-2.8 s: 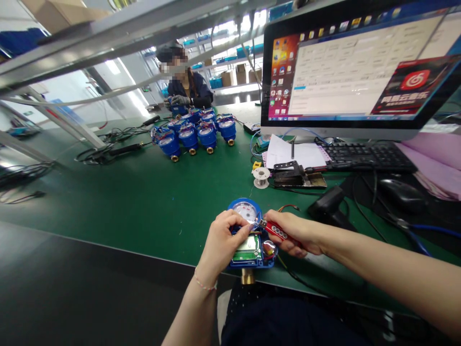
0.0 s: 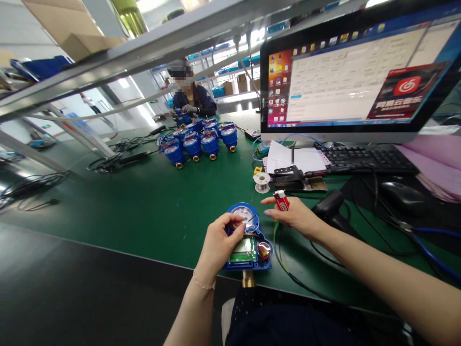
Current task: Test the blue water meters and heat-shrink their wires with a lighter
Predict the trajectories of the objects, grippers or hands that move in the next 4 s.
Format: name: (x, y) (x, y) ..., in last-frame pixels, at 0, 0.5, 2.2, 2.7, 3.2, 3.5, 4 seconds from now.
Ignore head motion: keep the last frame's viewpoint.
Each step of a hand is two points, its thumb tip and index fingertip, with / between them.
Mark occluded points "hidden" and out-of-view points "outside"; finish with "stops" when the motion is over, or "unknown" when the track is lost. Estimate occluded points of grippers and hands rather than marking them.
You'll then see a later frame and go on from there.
blue water meter with open circuit board: (246, 241) (244, 242) (222, 183) (217, 167) (214, 184) (225, 201) (228, 201)
red lighter: (282, 202) (269, 207) hidden hidden (303, 225) (301, 225) (296, 221)
left hand: (245, 225)/(244, 225) (245, 222)/(243, 215) (226, 194)/(211, 183) (221, 178)/(206, 167) (221, 199)/(212, 191) (244, 226)/(230, 205) (223, 180)/(224, 185)
right hand: (263, 212)/(264, 209) (252, 216)/(252, 219) unknown

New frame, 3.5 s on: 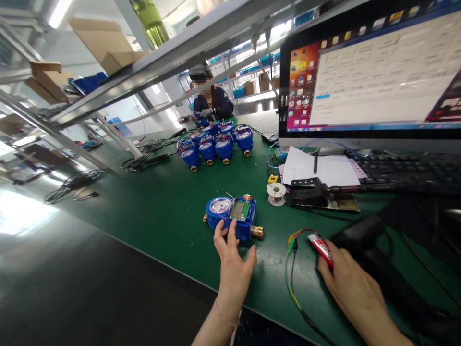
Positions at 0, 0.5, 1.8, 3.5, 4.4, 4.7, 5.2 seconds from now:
blue water meter with open circuit board: (232, 214) (237, 213) (241, 241) stops
red lighter: (322, 250) (315, 249) (310, 258) stops
blue-handled cutting pliers: outside outside (339, 271) (265, 236) (259, 239) (260, 239) (263, 240)
left hand: (252, 245)/(237, 220) (232, 191)/(234, 195) (237, 253)/(234, 223) stops
right hand: (325, 257)/(326, 243) (304, 267)/(298, 255) (361, 283)/(340, 249) (291, 232)/(271, 227) (286, 231)/(273, 228) unknown

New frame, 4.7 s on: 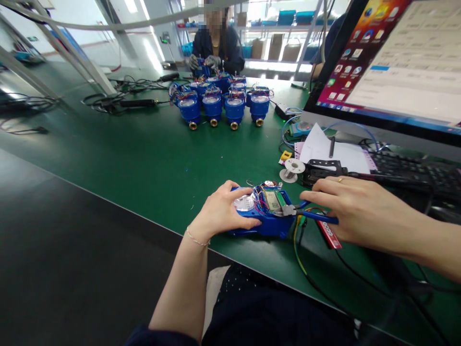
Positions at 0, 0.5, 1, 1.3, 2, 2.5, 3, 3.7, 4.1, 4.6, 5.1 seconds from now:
blue-handled cutting pliers: (305, 212) (305, 212) (303, 213) (303, 212) (301, 214) (302, 214) (301, 215) (303, 220) (291, 226) (299, 225) (297, 227)

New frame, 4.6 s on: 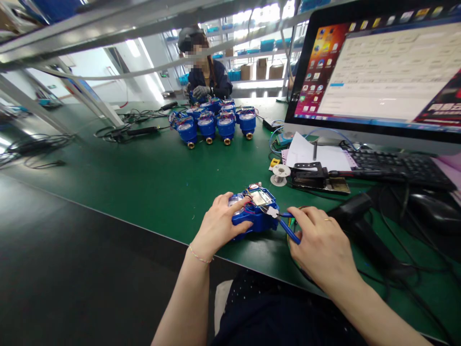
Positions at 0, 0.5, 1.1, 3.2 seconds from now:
blue water meter with open circuit board: (252, 211) (253, 212) (253, 211) (255, 222)
blue-handled cutting pliers: (284, 220) (283, 222) (283, 242) hidden
left hand: (249, 222)/(248, 199) (249, 223)/(248, 200) (249, 223)/(247, 200) (249, 242)/(243, 210)
right hand: (297, 229)/(288, 211) (298, 232)/(287, 213) (295, 255)/(276, 242) unknown

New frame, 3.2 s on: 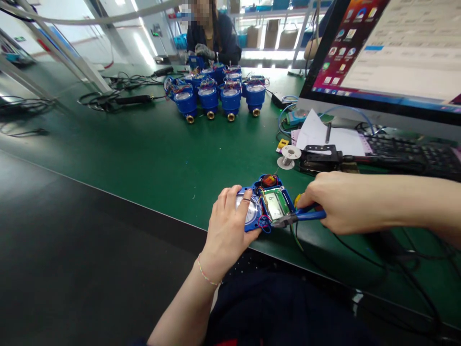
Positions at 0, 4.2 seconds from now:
left hand: (254, 224)/(250, 191) (257, 144)/(252, 136)

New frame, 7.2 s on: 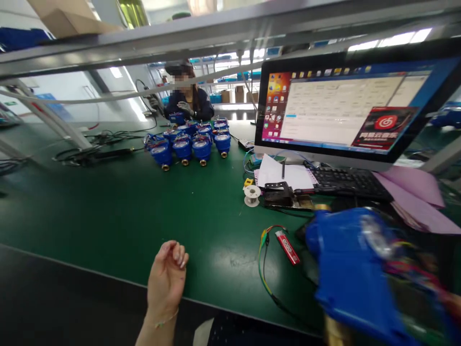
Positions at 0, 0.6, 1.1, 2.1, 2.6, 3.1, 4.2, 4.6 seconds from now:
blue water meter with open circuit board: (367, 274) (224, 248) (225, 240) (226, 240) (226, 238) (228, 243) (218, 261) (217, 262)
left hand: (172, 243)/(175, 246) (228, 281)/(206, 236) (236, 266)/(205, 232) (225, 257)/(206, 229) (222, 252)/(207, 225) (211, 224)/(215, 228) (211, 240)/(210, 243) (211, 242)/(209, 244)
right hand: (349, 259)/(341, 261) (229, 217)/(230, 223) (249, 263)/(254, 222) (244, 262)/(248, 228) (245, 263)/(249, 229) (237, 278)/(244, 217) (229, 236)/(225, 241) (220, 238)/(219, 241)

